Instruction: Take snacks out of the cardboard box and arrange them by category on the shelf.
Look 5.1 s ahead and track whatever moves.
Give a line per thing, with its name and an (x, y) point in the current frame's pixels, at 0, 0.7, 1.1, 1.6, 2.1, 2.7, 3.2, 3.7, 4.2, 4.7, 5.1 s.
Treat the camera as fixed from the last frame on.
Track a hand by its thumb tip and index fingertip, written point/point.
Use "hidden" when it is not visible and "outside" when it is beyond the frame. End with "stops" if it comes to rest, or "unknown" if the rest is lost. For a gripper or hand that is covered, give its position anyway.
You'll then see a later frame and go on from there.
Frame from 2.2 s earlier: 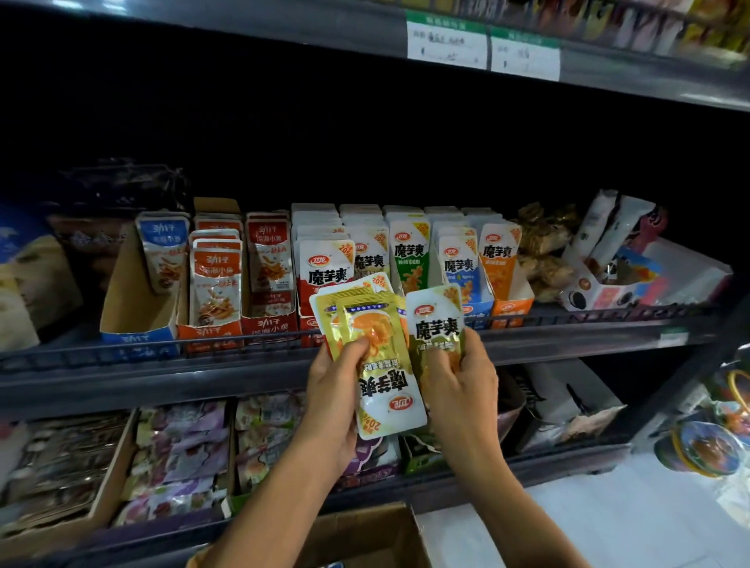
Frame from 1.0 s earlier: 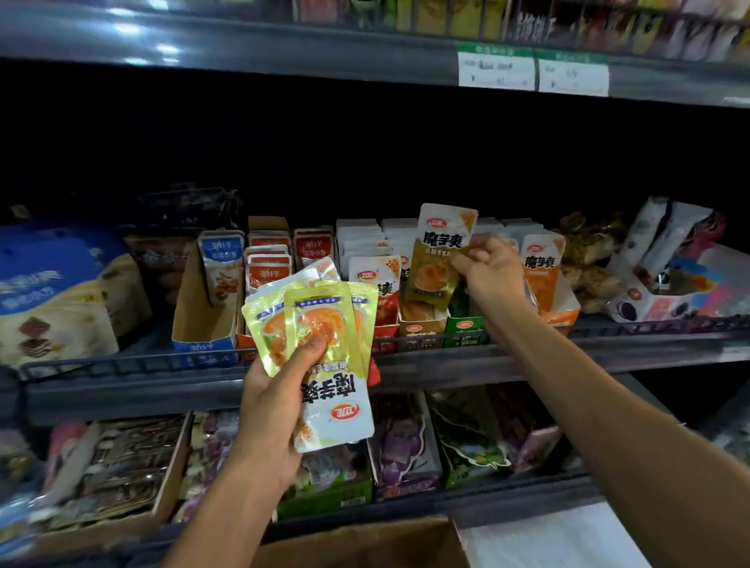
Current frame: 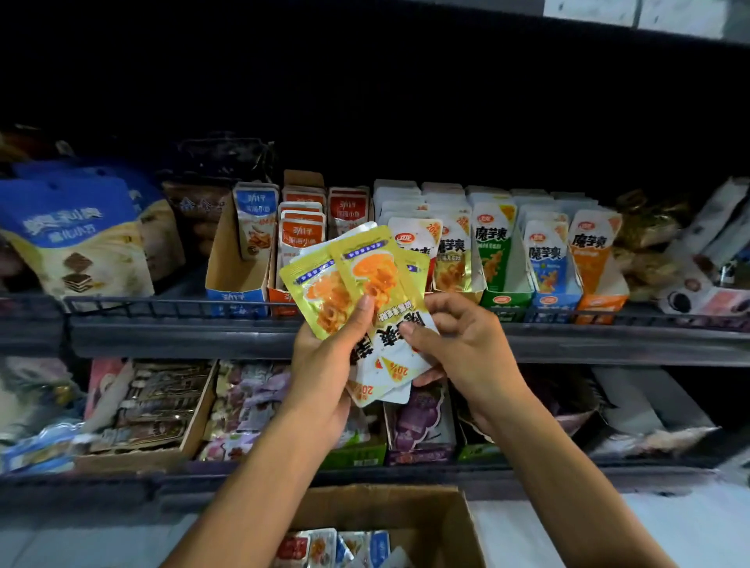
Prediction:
yellow konjac snack packet: (386, 302) (537, 217) (461, 234) (453, 256) (453, 256) hidden hidden hidden hidden hidden hidden
yellow konjac snack packet: (334, 320) (344, 321) (350, 317) (351, 317) (374, 305) (501, 221) (457, 255) (452, 251) (458, 245) stops
yellow konjac snack packet: (415, 281) (387, 295) (402, 284) (387, 290) (407, 274) (386, 312) (396, 299) (379, 306) (370, 308) (388, 303) (477, 247)
red konjac snack packet: hidden hidden hidden hidden (340, 324) (329, 290) (330, 292) (323, 295) (317, 294) (333, 295) (337, 312)
red konjac snack packet: hidden hidden hidden hidden hidden hidden (354, 253) (348, 258) (347, 255) (358, 253) (364, 293)
red konjac snack packet: hidden hidden hidden hidden hidden hidden (378, 239) (370, 243) (370, 241) (380, 239) (389, 290)
left hand: (375, 303)/(368, 291) (371, 303)/(361, 293) (380, 305)/(371, 293) (381, 301)/(371, 290) (399, 315)/(380, 294) (389, 320)/(363, 294) (388, 317)/(362, 290) (381, 321)/(359, 294) (377, 323)/(357, 297) (375, 312)/(365, 290) (365, 306)/(354, 285)
right hand: (399, 326)/(409, 311) (558, 186)/(559, 165) (464, 205)/(462, 191) (416, 287)/(434, 290) (431, 313)/(423, 315) (574, 186)/(561, 173) (457, 226)/(450, 203) (454, 293)/(454, 300) (462, 293)/(441, 282) (400, 312)/(398, 303) (480, 301)/(481, 269)

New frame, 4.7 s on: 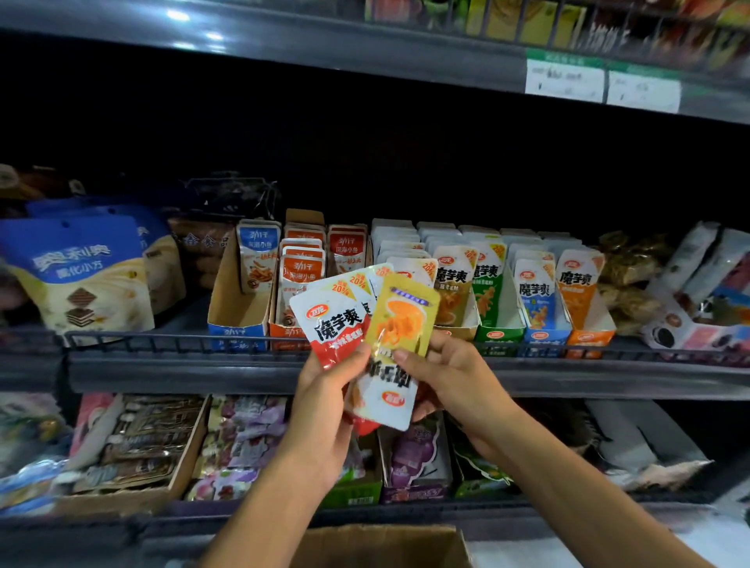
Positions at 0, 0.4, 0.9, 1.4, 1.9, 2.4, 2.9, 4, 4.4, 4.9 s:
yellow konjac snack packet: (394, 351) (471, 295) (516, 238) (468, 256) (447, 286) stops
red konjac snack packet: (335, 334) (341, 349) (350, 351) (339, 343) (321, 339) (362, 347) (395, 351) (405, 297) (405, 287) (405, 287)
red konjac snack packet: (359, 293) (364, 331) (370, 335) (365, 327) (355, 325) (394, 308) (342, 350) (329, 345) (372, 344) (436, 294)
red konjac snack packet: (380, 280) (388, 329) (394, 332) (389, 323) (378, 319) hidden hidden (363, 324) (339, 333) (342, 346)
left hand: (375, 350)/(365, 328) (365, 344)/(354, 323) (371, 344)/(359, 322) (364, 338)/(352, 316) (353, 335)/(341, 316) (385, 350)/(363, 322) (374, 352)/(356, 325) (358, 343)/(342, 324) (373, 353)/(368, 328) (339, 345)/(344, 332)
right hand: (399, 350)/(397, 341) (475, 339)/(475, 308) (536, 239)/(546, 215) (474, 228)/(466, 201) (458, 273)/(465, 241) (379, 336)/(387, 339) (388, 340)/(381, 334) (420, 288)/(438, 290) (377, 336)/(386, 343) (439, 303)/(440, 283)

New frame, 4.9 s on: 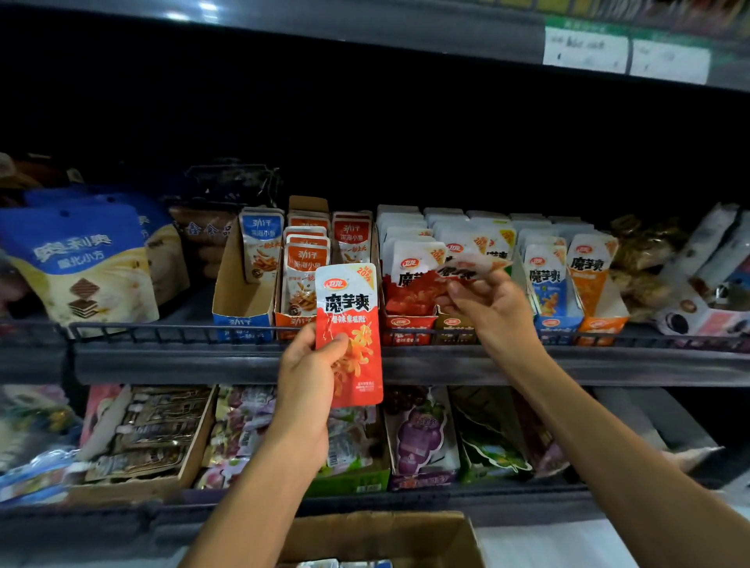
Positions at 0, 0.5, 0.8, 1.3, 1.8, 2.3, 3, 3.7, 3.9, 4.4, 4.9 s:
red konjac snack packet: (445, 281) (428, 276) (428, 275) (422, 282) (428, 292) (422, 297) (412, 260) hidden hidden hidden hidden
red konjac snack packet: (350, 335) (352, 334) (350, 333) (355, 335) (358, 336) (367, 333) (446, 271) (415, 289) stops
left hand: (348, 334)/(352, 321) (351, 333)/(356, 321) (349, 331)/(351, 315) (354, 334)/(358, 320) (356, 332)/(359, 320) (367, 334)/(376, 315) (405, 336)/(395, 291) (406, 336)/(390, 283) (413, 333)/(387, 281) (389, 233)/(421, 241) (388, 230)/(418, 242)
right hand: (448, 290)/(450, 269) (438, 278)/(451, 288) (440, 276)/(453, 284) (426, 282)/(428, 275) (431, 296)/(448, 306) (421, 292)/(437, 309) (451, 284)/(450, 277) (434, 284)/(445, 291) (426, 295)/(443, 285) (422, 292)/(418, 249) (430, 300)/(435, 248)

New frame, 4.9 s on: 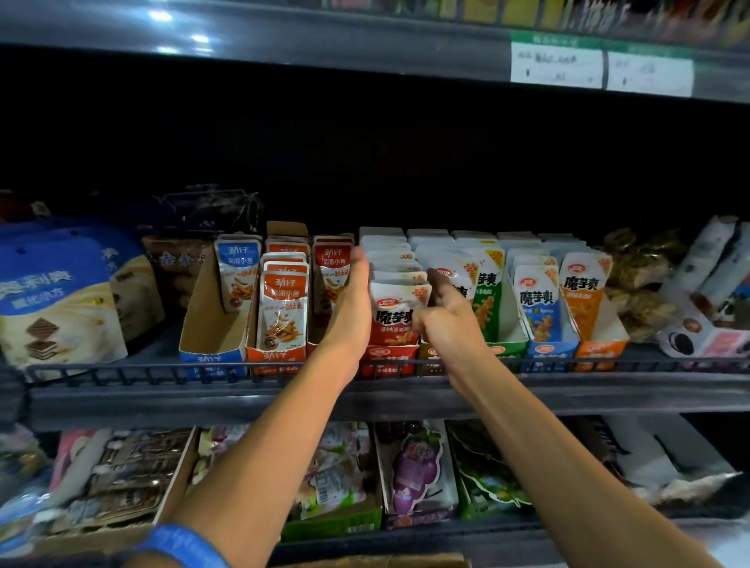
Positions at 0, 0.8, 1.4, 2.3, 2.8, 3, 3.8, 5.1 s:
green konjac snack packet: hidden outside outside outside outside outside (389, 414) (491, 297)
red konjac snack packet: hidden outside outside outside outside outside (312, 458) (329, 387)
red and white fish snack packet: hidden hidden hidden hidden outside outside (344, 566) (379, 465)
blue and white fish snack packet: hidden hidden hidden hidden hidden hidden (363, 385) (358, 335)
blue and white fish snack packet: hidden hidden hidden hidden hidden hidden outside (383, 539)
left hand: (361, 258)/(397, 268) outside outside outside outside outside (368, 490)/(366, 443) (382, 401)/(367, 371)
right hand: (412, 330)/(417, 273) outside outside outside outside outside (389, 405)/(395, 400) (507, 302)/(508, 292)

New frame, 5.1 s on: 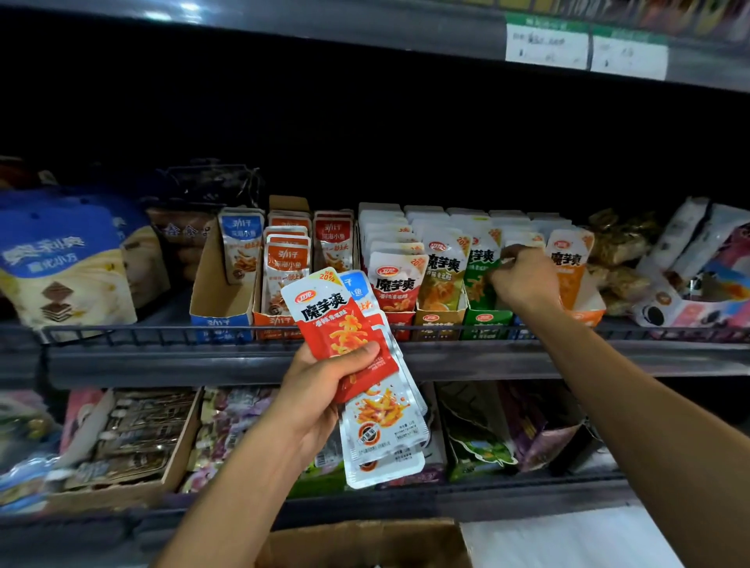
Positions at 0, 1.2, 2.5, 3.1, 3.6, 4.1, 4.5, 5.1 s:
red konjac snack packet: (339, 334) (449, 254) (393, 287) stops
red and white fish snack packet: (380, 410) (342, 413) (333, 409) (343, 349) (377, 341) (317, 213) (327, 237) (298, 243)
red and white fish snack packet: hidden (325, 340) (314, 342) (301, 336) (320, 352) (250, 276) (233, 269) (253, 271)
blue and white fish snack packet: (361, 296) (308, 318) (296, 319) (278, 316) (271, 313) (186, 244) (164, 232) (186, 241)
blue and white fish snack packet: (383, 470) (344, 490) (337, 490) (344, 432) (330, 430) (259, 344) (247, 336) (255, 343)
left hand: (383, 354)/(368, 331) (363, 368)/(340, 330) (352, 359)/(328, 330) (338, 352)/(330, 325) (331, 348)/(318, 319) (254, 275)/(242, 256) (241, 267)/(230, 250) (262, 271)/(246, 252)
right hand: (496, 274)/(498, 265) (444, 267)/(449, 260) (408, 281)/(423, 286) (351, 359)/(352, 353) (368, 333)/(383, 309) (330, 185)/(333, 167) (331, 205)/(319, 202) (266, 211)/(279, 209)

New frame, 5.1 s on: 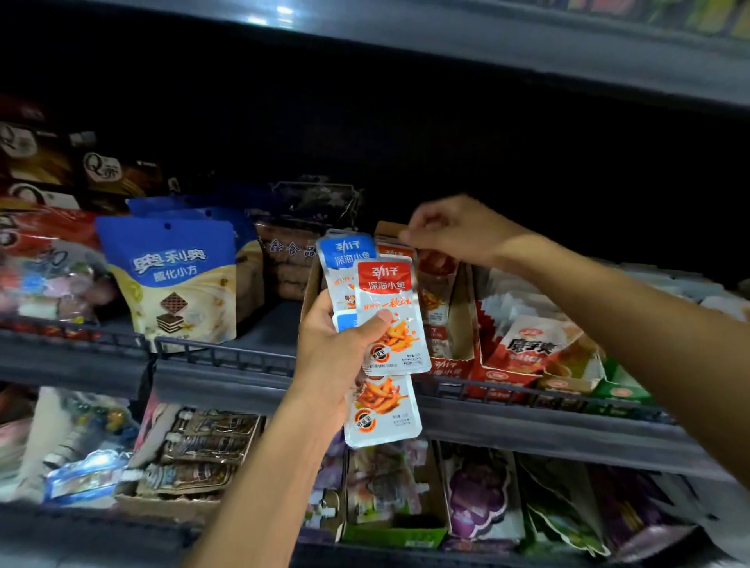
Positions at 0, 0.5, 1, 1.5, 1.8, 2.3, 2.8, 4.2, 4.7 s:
red and white fish snack packet: (391, 316) (457, 256) (438, 292) (436, 300) (436, 300) (436, 300) (436, 300) (436, 300) hidden
blue and white fish snack packet: (343, 282) (343, 290) (361, 286) (359, 224) (332, 256) (316, 284) (316, 284) hidden hidden
blue and white fish snack packet: (379, 394) (371, 377) (377, 381) (334, 377) (302, 362) (297, 345) (347, 238) (345, 285) hidden
left hand: (393, 312)/(376, 290) (367, 313)/(356, 295) (380, 325)/(372, 302) (333, 323)/(322, 299) (296, 310)/(292, 297) (296, 299)/(283, 296) (336, 354)/(331, 329) outside outside
right hand: (397, 245)/(406, 242) (462, 226)/(464, 218) (421, 245)/(425, 235) (378, 194)/(383, 185) (338, 225)/(339, 214) (301, 239)/(306, 242) (357, 207)/(363, 203) outside outside

